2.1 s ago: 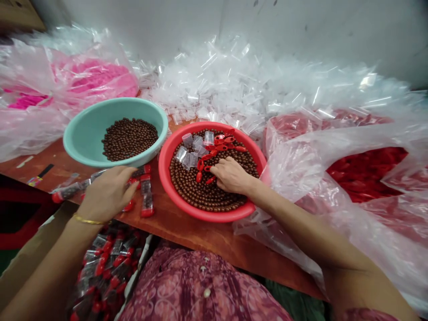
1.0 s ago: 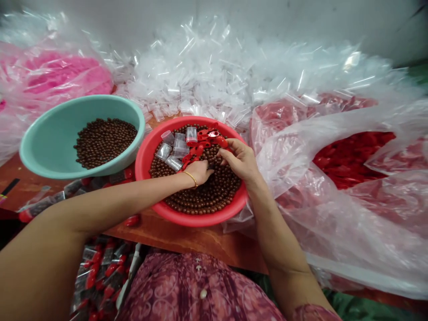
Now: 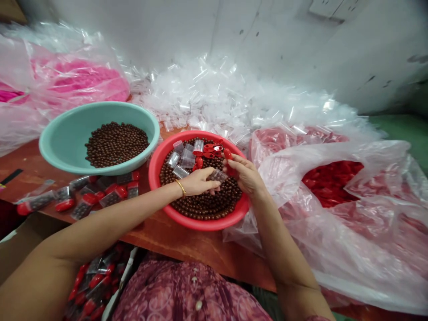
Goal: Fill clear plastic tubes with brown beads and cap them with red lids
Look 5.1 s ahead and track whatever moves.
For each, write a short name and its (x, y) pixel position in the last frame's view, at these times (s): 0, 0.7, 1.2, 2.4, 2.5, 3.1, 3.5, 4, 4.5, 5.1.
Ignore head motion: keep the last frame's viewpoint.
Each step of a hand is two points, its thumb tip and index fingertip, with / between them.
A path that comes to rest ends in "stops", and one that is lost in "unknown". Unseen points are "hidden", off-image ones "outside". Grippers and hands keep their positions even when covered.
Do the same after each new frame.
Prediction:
clear plastic tube: (219, 177) (216, 172) (214, 175) (212, 165) (209, 167) (86, 206) hidden hidden hidden hidden
red plastic lid: (228, 155) (219, 160) (214, 164) (218, 160) (214, 162) (94, 203) hidden hidden hidden hidden
clear plastic tube: (181, 173) (181, 173) (181, 173) (181, 173) (181, 173) (181, 173) (185, 168) (201, 170) (215, 171) (216, 166)
red plastic lid: hidden hidden hidden hidden hidden hidden (227, 168) (240, 177) (245, 165) (224, 161)
left hand: (219, 183)/(220, 182) (219, 180)/(216, 180) (219, 182)/(215, 182) (219, 168)/(217, 149) (220, 170)/(220, 148) (96, 205)/(91, 197) (181, 183)/(179, 186) (197, 191)/(198, 195) (219, 177)/(216, 174) (223, 173)/(220, 167)
right hand: (228, 161)/(224, 157) (222, 169)/(221, 155) (217, 170)/(210, 158) (200, 182)/(212, 157) (200, 182)/(211, 155) (192, 182)/(193, 180) (214, 168)/(219, 166) (247, 152)/(240, 164) (234, 158)/(235, 158) (225, 167)/(222, 156)

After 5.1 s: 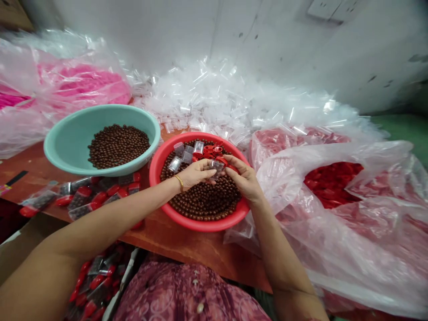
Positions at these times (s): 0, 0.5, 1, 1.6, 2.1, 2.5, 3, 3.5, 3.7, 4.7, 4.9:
clear plastic tube: (216, 167) (211, 172) (213, 176) (213, 191) (107, 209) hidden hidden hidden hidden hidden hidden
red plastic lid: (224, 162) (215, 165) (218, 174) (218, 190) (116, 206) hidden hidden hidden hidden hidden hidden
clear plastic tube: (185, 174) (185, 174) (185, 174) (185, 174) (185, 174) (186, 177) (190, 183) (193, 189) (190, 193) (211, 193) (214, 182)
red plastic lid: hidden hidden hidden hidden (220, 161) (226, 153) (228, 151) stops
left hand: (223, 174)/(219, 168) (219, 181)/(216, 173) (216, 190)/(213, 185) (214, 195)/(213, 189) (115, 206)/(110, 205) (183, 179)/(184, 183) (185, 175)/(188, 178) (191, 201)/(194, 190) (194, 198)/(191, 188) (217, 192)/(212, 196) (220, 180)/(217, 180)
right hand: (225, 168)/(222, 157) (221, 177)/(212, 161) unknown

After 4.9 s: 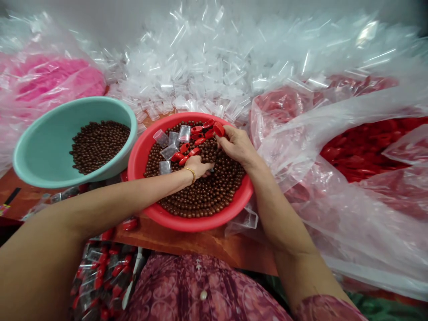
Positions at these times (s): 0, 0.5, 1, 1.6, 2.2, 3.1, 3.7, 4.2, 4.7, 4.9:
clear plastic tube: (209, 169) (201, 164) (187, 165) (195, 164) (193, 170) (77, 204) hidden hidden hidden hidden
red plastic lid: (219, 129) (219, 128) (204, 147) (203, 153) (203, 164) (104, 190) hidden hidden hidden hidden
clear plastic tube: (165, 168) (165, 168) (165, 168) (165, 168) (165, 168) (165, 168) (166, 177) (196, 177) (213, 159) (204, 162)
red plastic lid: hidden hidden hidden hidden hidden (190, 149) (207, 147) (220, 132) (227, 127) (224, 129)
left hand: (214, 166)/(211, 167) (208, 172)/(205, 161) (203, 172)/(202, 159) (203, 171)/(206, 162) (201, 181)/(198, 178) (103, 198)/(93, 204) (164, 175)/(165, 179) (193, 180)/(192, 183) (212, 167)/(211, 160) (206, 171)/(206, 158)
right hand: (218, 136)/(214, 140) (220, 135)/(216, 139) (207, 151)/(200, 146) (208, 159)/(197, 146) (215, 141)/(198, 153) (189, 158)/(187, 153) (209, 156)/(210, 153) (224, 139)/(223, 139) (224, 138)/(227, 135) (224, 141)/(228, 135)

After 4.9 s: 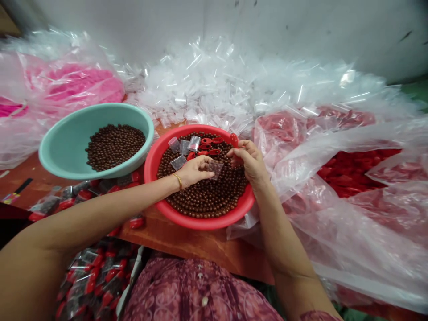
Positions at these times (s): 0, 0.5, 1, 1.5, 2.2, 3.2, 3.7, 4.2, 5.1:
clear plastic tube: (214, 168) (204, 170) (207, 167) (201, 168) (203, 180) (202, 180) (210, 188) (195, 181) hidden
red plastic lid: (234, 141) (229, 149) (234, 157) (207, 163) (210, 178) (208, 179) (217, 187) (205, 177) hidden
left hand: (216, 176)/(215, 164) (211, 173)/(210, 167) (213, 176)/(215, 165) (210, 177)/(209, 168) (209, 188)/(203, 186) (207, 187)/(202, 186) (213, 196)/(210, 185) (199, 186)/(190, 180) (178, 165)/(182, 168)
right hand: (234, 151)/(237, 146) (224, 157)/(225, 152) (226, 157)/(228, 153) (216, 177)/(206, 162) (218, 190)/(206, 174) (213, 189)/(202, 182) (214, 156)/(200, 148) (218, 146)/(199, 150) (216, 167)/(215, 167)

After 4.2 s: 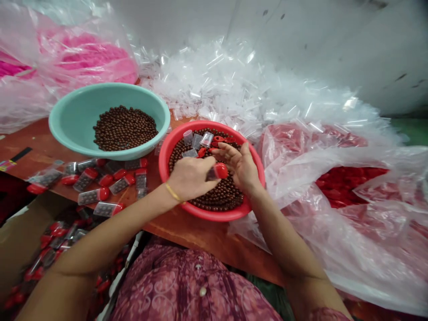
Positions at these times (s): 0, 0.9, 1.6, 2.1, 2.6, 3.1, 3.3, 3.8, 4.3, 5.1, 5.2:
clear plastic tube: (190, 154) (193, 155) (212, 157) (227, 158) (221, 154) (227, 157) (227, 160) (227, 157) (226, 159) (225, 167) (225, 166)
red plastic lid: hidden (226, 156) (240, 147) (244, 155) (262, 156) (240, 153) (253, 151) (241, 153) (239, 158) (233, 164) (234, 163)
left hand: (215, 179)/(205, 172) (190, 157)/(193, 160) (210, 176)/(209, 177) (226, 163)/(227, 160) (226, 164)/(228, 155) (233, 166)/(230, 159) (235, 169)/(232, 164) (233, 164)/(231, 161) (232, 168)/(231, 164) (229, 175)/(226, 171) (230, 176)/(225, 172)
right hand: (239, 143)/(215, 145) (228, 164)/(226, 164) (237, 154)/(238, 157) (247, 151)/(251, 152) (253, 149)/(250, 149) (240, 160)/(242, 153) (240, 159)/(238, 152) (239, 154)/(236, 154) (242, 153)/(233, 159) (235, 160)/(224, 166) (235, 160)/(226, 169)

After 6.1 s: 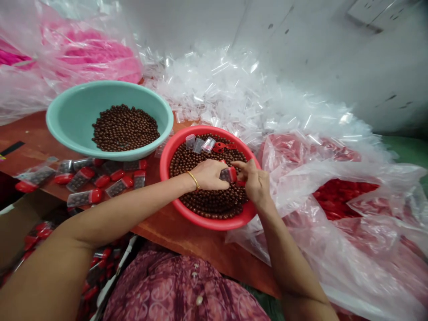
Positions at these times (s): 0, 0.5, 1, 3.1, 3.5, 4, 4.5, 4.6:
clear plastic tube: (225, 175) (222, 188) (116, 179) hidden hidden hidden hidden hidden
red plastic lid: (233, 175) (229, 189) (128, 174) hidden hidden hidden hidden hidden
red plastic lid: hidden hidden (196, 182) (244, 162) (247, 169) (245, 164) (234, 163) (235, 164)
left hand: (225, 186)/(221, 184) (222, 194)/(221, 188) (130, 181)/(120, 183) (238, 180)/(231, 172) (239, 181)/(232, 176) (235, 178)/(231, 172) (232, 177)/(229, 171) (231, 178)/(228, 172)
right hand: (247, 161)/(229, 168) (238, 149)/(216, 148) (201, 186)/(198, 180) (239, 168)/(235, 161) (236, 174)/(236, 170) (243, 169)/(234, 165) (239, 173)/(234, 155) (238, 174)/(233, 156)

